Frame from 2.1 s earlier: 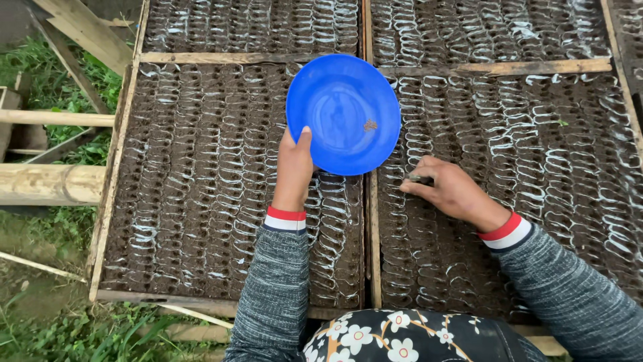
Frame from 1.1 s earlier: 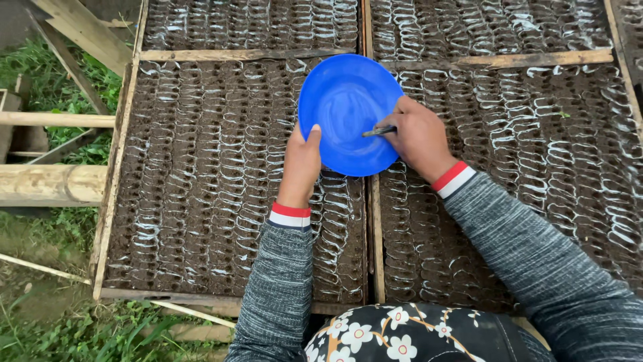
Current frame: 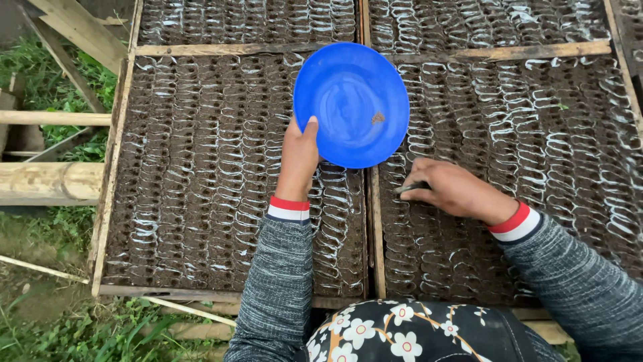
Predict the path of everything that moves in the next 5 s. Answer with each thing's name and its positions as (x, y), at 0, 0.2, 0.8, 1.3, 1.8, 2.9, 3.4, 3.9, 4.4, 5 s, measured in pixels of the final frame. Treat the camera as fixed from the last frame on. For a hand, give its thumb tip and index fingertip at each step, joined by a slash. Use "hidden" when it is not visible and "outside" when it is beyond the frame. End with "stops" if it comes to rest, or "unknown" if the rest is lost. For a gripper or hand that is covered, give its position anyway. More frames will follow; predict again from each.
thin dark planting stick: (412, 187) (414, 185) (410, 192) (412, 200) (389, 128) (443, 194) (467, 260) (421, 250) (419, 243) (433, 239)
left hand: (312, 113)/(302, 101) (312, 113)/(302, 102) (316, 113)/(306, 101) (317, 114)/(306, 101) (319, 116)/(310, 104) (316, 116)/(317, 104) (313, 116)/(312, 104) (315, 114)/(313, 102) (315, 116)/(318, 103) (313, 112)/(307, 102)
right hand: (405, 199)/(406, 195) (404, 196)/(408, 190) (401, 202)/(408, 199) (404, 207)/(409, 206) (387, 139)/(389, 114) (429, 206)/(424, 204) (443, 242)/(442, 228) (413, 224)/(415, 216) (406, 221)/(413, 211) (411, 223)/(407, 219)

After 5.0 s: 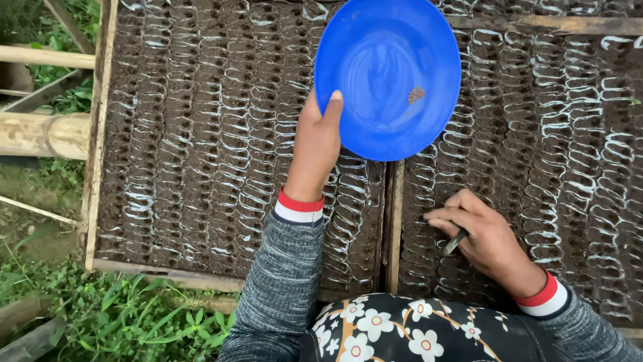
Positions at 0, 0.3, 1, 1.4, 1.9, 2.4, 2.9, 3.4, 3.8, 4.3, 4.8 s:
dark blue plastic plate: (388, 77) (391, 79) (408, 101) (369, 124) (353, 133) (359, 136) (385, 158) (394, 154) (392, 158) (389, 157) (408, 177)
thin dark planting stick: (455, 241) (488, 186) (423, 133) (480, 196) (450, 236) (453, 250) (432, 196) (409, 188) (471, 221) (471, 261) (415, 210)
left hand: (335, 86)/(328, 70) (338, 88)/(331, 69) (354, 105)/(347, 81) (321, 129)/(318, 108) (302, 141)/(306, 121) (307, 142)/(313, 128) (335, 152)/(342, 133) (343, 152)/(347, 126) (340, 153)/(348, 132) (337, 153)/(345, 131) (360, 169)/(374, 150)
right hand: (432, 221)/(427, 215) (461, 165)/(457, 153) (431, 119)/(439, 117) (450, 194)/(452, 190) (437, 228)/(436, 223) (436, 241)/(436, 235) (426, 191)/(433, 165) (416, 175)/(422, 172) (442, 217)/(438, 214) (446, 248)/(442, 241) (422, 202)/(428, 197)

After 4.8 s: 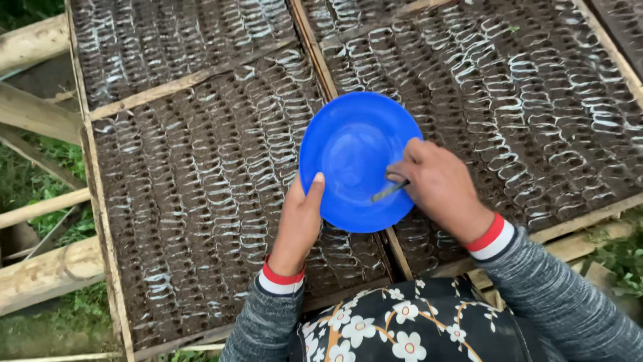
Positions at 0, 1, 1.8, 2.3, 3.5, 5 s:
dark blue plastic plate: (361, 162) (344, 162) (344, 162) (360, 171) (350, 165) (359, 173)
thin dark planting stick: (390, 190) (438, 222) (443, 232) (461, 213) (452, 236) (388, 193)
left hand: (319, 171)/(327, 154) (298, 172)/(307, 160) (299, 173)/(307, 158) (315, 180)/(318, 158) (303, 175)/(313, 162) (317, 181)/(320, 159)
right hand: (392, 181)/(395, 175) (433, 227)/(428, 221) (433, 232)/(430, 230) (434, 211)/(424, 194) (430, 242)/(428, 239) (386, 183)/(393, 179)

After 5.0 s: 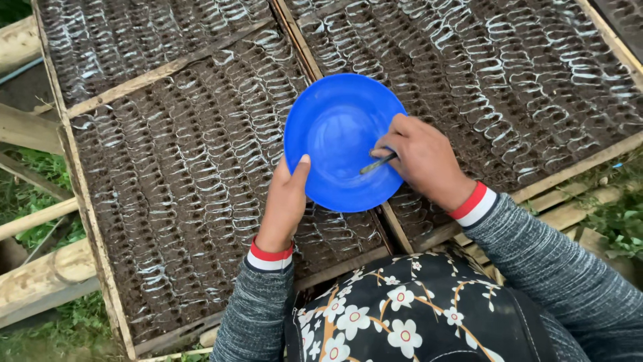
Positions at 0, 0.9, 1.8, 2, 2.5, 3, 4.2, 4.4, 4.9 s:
dark blue plastic plate: (347, 143) (337, 135) (274, 178) (291, 177) (291, 163) (284, 143) (275, 137) (273, 137) (278, 143)
thin dark planting stick: (378, 164) (454, 219) (376, 191) (341, 176) (330, 175) (399, 208) (417, 244) (416, 223) (401, 221)
left hand: (305, 153)/(306, 134) (294, 153)/(294, 131) (235, 206)/(234, 191) (256, 205)/(250, 184) (261, 192)/(248, 181) (251, 170)/(252, 151) (234, 152)/(239, 134) (232, 155)/(233, 133) (234, 160)/(237, 137)
right hand: (375, 154)/(381, 149) (442, 230)/(431, 224) (363, 190)/(361, 184) (339, 180)/(330, 157) (318, 158)/(332, 152) (376, 182)/(388, 175) (400, 207)/(408, 200) (395, 220)/(394, 210) (388, 227)/(387, 218)

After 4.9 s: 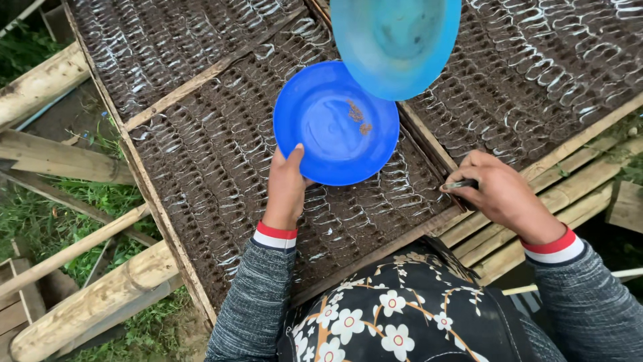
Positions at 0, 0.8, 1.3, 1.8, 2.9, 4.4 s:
dark blue plastic plate: (336, 124) (333, 128) (333, 132) (347, 141) (324, 136) (314, 135)
thin dark planting stick: (462, 184) (451, 178) (446, 159) (381, 149) (455, 156) (432, 149)
left hand: (299, 145)/(294, 126) (295, 149)/(293, 133) (296, 152)/(292, 134) (309, 156)/(304, 138) (289, 157)/(286, 141) (278, 156)/(273, 142)
right hand: (449, 192)/(446, 184) (444, 187)/(434, 175) (430, 163)/(426, 152) (390, 141)/(378, 134) (444, 168)/(436, 165) (425, 154)/(419, 149)

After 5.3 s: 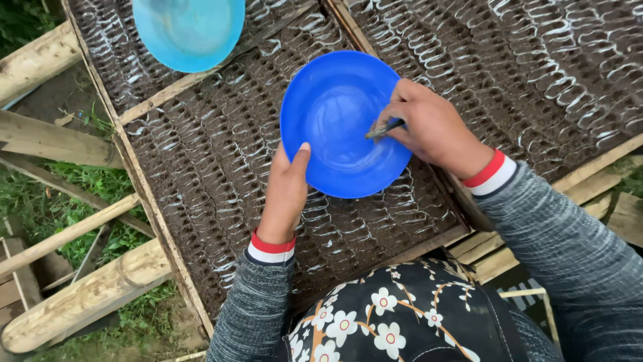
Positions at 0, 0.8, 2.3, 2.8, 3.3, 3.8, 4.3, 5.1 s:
dark blue plastic plate: (346, 125) (296, 124) stops
thin dark planting stick: (386, 128) (420, 142) (397, 104) (394, 93) (438, 56) (423, 87) stops
left hand: (303, 142)/(303, 125) (261, 147)/(251, 132) (257, 147)/(249, 134) (259, 148)/(249, 135) (257, 151)/(254, 134) (259, 147)/(249, 135) stops
right hand: (376, 134)/(381, 127) (421, 149)/(426, 142) (395, 113)/(397, 109) (386, 103)/(390, 98) (410, 48)/(405, 77) (392, 90)/(397, 99) (386, 94)/(395, 103) (385, 94)/(400, 106)

